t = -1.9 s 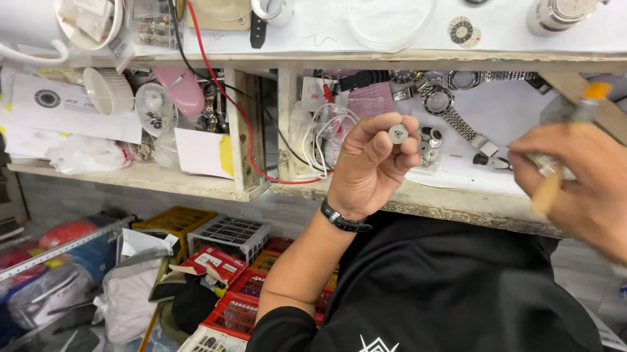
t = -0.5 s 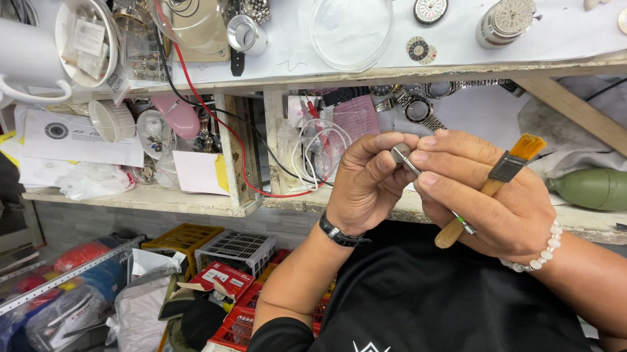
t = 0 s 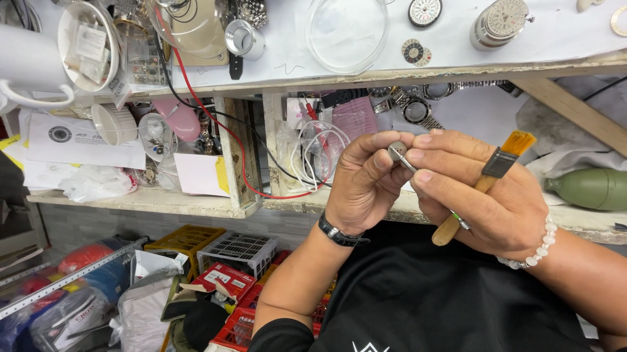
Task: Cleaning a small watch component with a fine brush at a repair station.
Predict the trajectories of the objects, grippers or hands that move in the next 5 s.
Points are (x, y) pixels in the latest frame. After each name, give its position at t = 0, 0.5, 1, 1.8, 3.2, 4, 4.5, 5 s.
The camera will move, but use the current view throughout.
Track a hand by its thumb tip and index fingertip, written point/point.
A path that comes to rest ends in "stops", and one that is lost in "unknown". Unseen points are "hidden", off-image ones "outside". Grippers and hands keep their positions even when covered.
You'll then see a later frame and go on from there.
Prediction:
wooden-handled brush with orange bristles: (486, 185) (481, 189) (511, 184) (496, 180) (499, 184) (485, 184) (485, 186) (486, 190)
thin metal screwdriver with green band: (431, 189) (426, 190) (453, 194) (440, 186) (445, 192) (431, 191) stops
right hand: (425, 197)/(420, 175) (424, 197)/(419, 176) (443, 190)/(443, 178) (433, 189)/(432, 171) (436, 192)/(436, 178) (425, 192)/(422, 181) (426, 194)/(421, 180) (429, 200)/(422, 181)

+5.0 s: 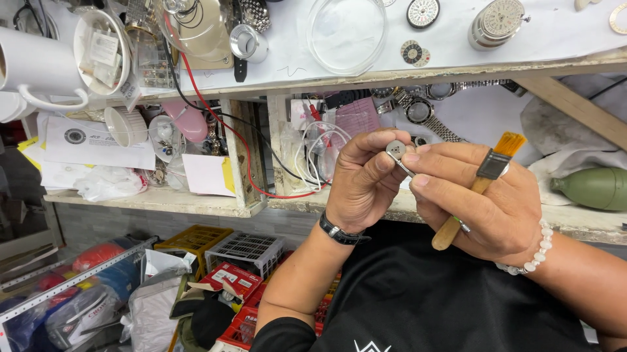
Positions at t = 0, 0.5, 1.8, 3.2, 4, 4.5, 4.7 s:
wooden-handled brush with orange bristles: (480, 188) (480, 188) (484, 187) (512, 157) (348, 23) (341, 149) (338, 149)
thin metal screwdriver with green band: (427, 191) (427, 191) (427, 191) (487, 165) (412, 189) hidden hidden
small watch disc with grey back and black face: (395, 150) (395, 150) (395, 151) (369, 142) (327, 125) (328, 134) (326, 134)
left hand: (390, 161)/(389, 139) (390, 160)/(389, 138) (389, 162)/(390, 139) (362, 153)/(365, 128) (323, 137)/(323, 114) (322, 145)/(327, 123) (321, 145)/(327, 123)
right hand: (425, 198)/(418, 180) (424, 200)/(418, 179) (424, 198)/(421, 180) (506, 162)/(505, 168) (325, 44)/(329, 50) (318, 152)/(319, 142) (314, 154)/(319, 144)

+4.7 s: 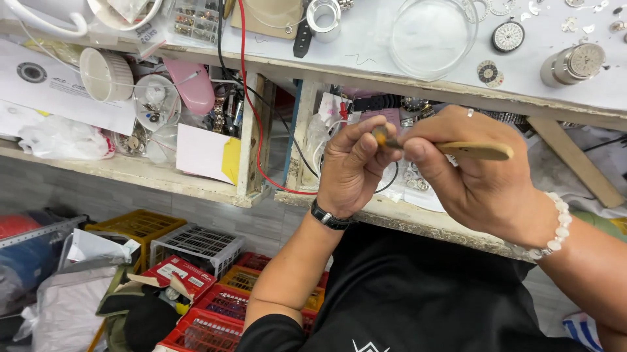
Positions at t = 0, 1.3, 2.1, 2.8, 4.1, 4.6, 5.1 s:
wooden-handled brush with orange bristles: (443, 148) (474, 151) (484, 140) (472, 149) (500, 157) (481, 33) (452, 142)
small watch disc with grey back and black face: (379, 134) (395, 139) (392, 135) (388, 132) (403, 144) (373, 125) (374, 125)
left hand: (372, 144)/(381, 123) (383, 140)/(399, 126) (379, 139)/(396, 125) (376, 138)/(393, 124) (406, 155)/(377, 94) (367, 135)/(367, 113) (367, 136)/(371, 119)
right hand: (417, 148)/(413, 139) (443, 146)/(436, 141) (458, 142)/(439, 131) (444, 144)/(432, 137) (479, 156)/(458, 141) (458, 27)/(455, 46) (426, 139)/(415, 131)

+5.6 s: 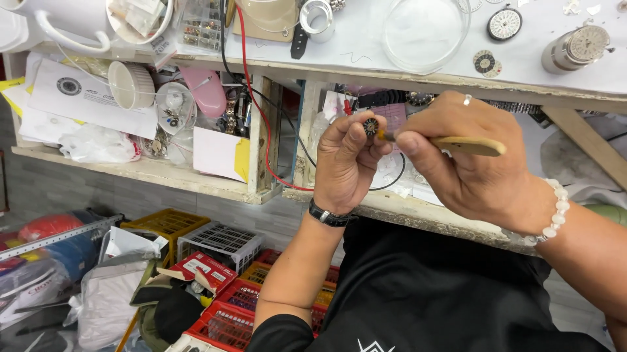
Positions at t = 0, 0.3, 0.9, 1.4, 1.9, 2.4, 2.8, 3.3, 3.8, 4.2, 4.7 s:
wooden-handled brush with orange bristles: (439, 143) (444, 144) (437, 141) (448, 136) (452, 137) (449, 140) (445, 138) (452, 132) (450, 145) (589, 204) outside
small watch disc with grey back and black face: (370, 127) (373, 127) (376, 123) (374, 127) (375, 126) (374, 126) (378, 126) (377, 124) (378, 129) (495, 181) hidden
left hand: (360, 132)/(369, 117) (361, 128)/(373, 115) (362, 128)/(373, 116) (362, 130)/(372, 119) (359, 128)/(372, 118) (360, 128)/(370, 118) (364, 130)/(372, 116) (369, 134)/(370, 111) (362, 138)/(365, 118) (473, 175)/(465, 125) (571, 198)/(570, 161)
right hand: (409, 139)/(404, 131) (411, 139)/(406, 133) (410, 136)/(404, 128) (421, 132)/(408, 123) (418, 134)/(404, 128) (416, 135)/(407, 131) (419, 132)/(412, 128) (426, 127)/(412, 124) (432, 140)/(423, 134) (541, 210)/(564, 191) outside

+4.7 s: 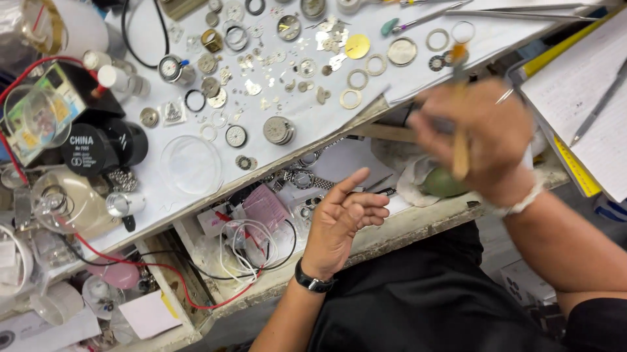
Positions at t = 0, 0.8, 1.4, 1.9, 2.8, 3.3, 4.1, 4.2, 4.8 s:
wooden-handled brush with orange bristles: (460, 112) (347, 217) (334, 221) (338, 220) (186, 148) (180, 265) (193, 261) (189, 264) (188, 250)
small watch disc with dark ring and cream back: (242, 162) hidden hidden hidden (206, 226) (217, 228) (217, 235) (217, 234) (216, 230)
left hand: (357, 210)/(361, 171) (223, 172)/(216, 160) (218, 145)/(246, 143) (223, 154)/(234, 145) (192, 247)/(181, 228) (202, 248)/(196, 228) (193, 254)/(203, 232) (194, 253)/(204, 232) (198, 250)/(202, 229)
right hand: (406, 125)/(418, 117) (334, 221)/(328, 214) (316, 228)/(315, 224) (323, 221)/(316, 220) (177, 161)/(195, 168) (165, 277)/(167, 263) (169, 279)/(173, 265) (169, 279)/(174, 265) (167, 272)/(169, 260)

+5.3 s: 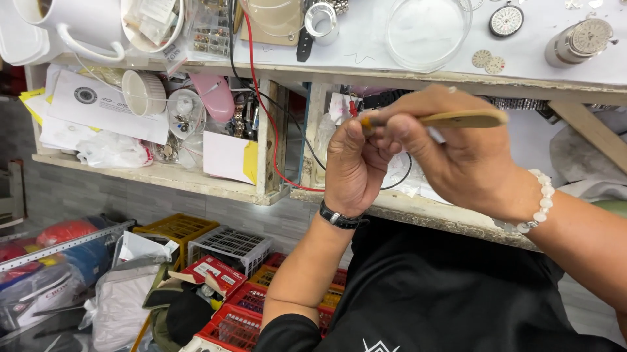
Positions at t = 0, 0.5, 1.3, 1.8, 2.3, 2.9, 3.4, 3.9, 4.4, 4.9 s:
wooden-handled brush with orange bristles: (432, 119) (426, 123) (435, 126) (443, 117) (444, 117) (443, 101) (465, 6) (425, 112) (421, 116) (419, 113)
small watch disc with dark ring and cream back: (368, 126) (368, 126) (372, 124) (374, 121) (371, 123) (368, 120) (365, 112) (362, 121) stops
left hand: (354, 127)/(376, 115) (353, 124)/(378, 116) (359, 127)/(376, 109) (369, 132)/(370, 107) (364, 131)/(367, 110) (363, 127)/(366, 105) (360, 123)/(363, 96) (352, 128)/(366, 107) (354, 128)/(368, 109) (349, 127)/(371, 119)
right hand: (399, 127)/(388, 120) (396, 127)/(385, 123) (398, 128)/(392, 121) (406, 119)/(395, 113) (404, 122)/(394, 117) (406, 93)/(401, 94) (439, 9)/(442, 42) (380, 122)/(371, 111) (382, 122)/(376, 117) (385, 121)/(376, 115)

